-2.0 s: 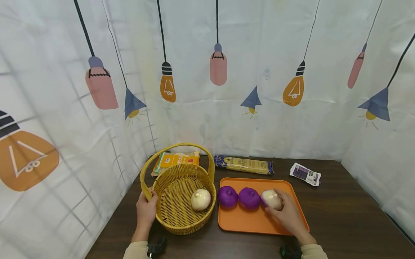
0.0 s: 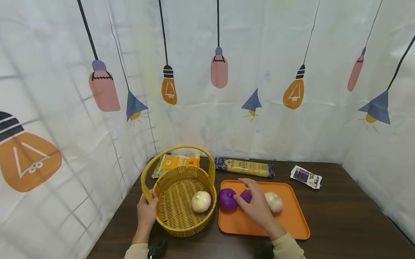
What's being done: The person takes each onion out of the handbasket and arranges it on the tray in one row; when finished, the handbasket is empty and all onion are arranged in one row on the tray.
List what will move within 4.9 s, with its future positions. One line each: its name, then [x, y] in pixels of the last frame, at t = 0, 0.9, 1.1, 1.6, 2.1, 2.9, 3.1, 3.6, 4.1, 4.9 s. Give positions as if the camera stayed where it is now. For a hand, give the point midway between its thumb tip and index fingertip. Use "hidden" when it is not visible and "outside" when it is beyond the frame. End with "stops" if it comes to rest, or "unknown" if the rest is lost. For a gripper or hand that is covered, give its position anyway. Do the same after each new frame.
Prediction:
white onion: [201, 202] [201, 202] [200, 202] [197, 203] [193, 205] [187, 211] [184, 215] [182, 217] [185, 206] [204, 196]
right hand: [230, 190] [192, 194] [188, 194] [185, 196] [185, 196] [176, 210] [175, 214] [173, 218] [174, 206] [194, 195]

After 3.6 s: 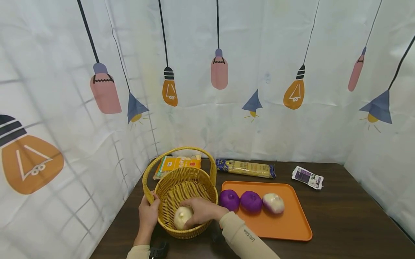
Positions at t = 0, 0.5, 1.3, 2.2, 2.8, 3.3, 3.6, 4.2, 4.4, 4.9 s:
white onion: [184, 218] [186, 208] [205, 197] [229, 195] [253, 194] [269, 195] [280, 197] [298, 196] [301, 197] [303, 200]
right hand: [174, 219] [175, 208] [195, 196] [221, 194] [246, 193] [264, 194] [276, 195] [295, 194] [298, 195] [300, 198]

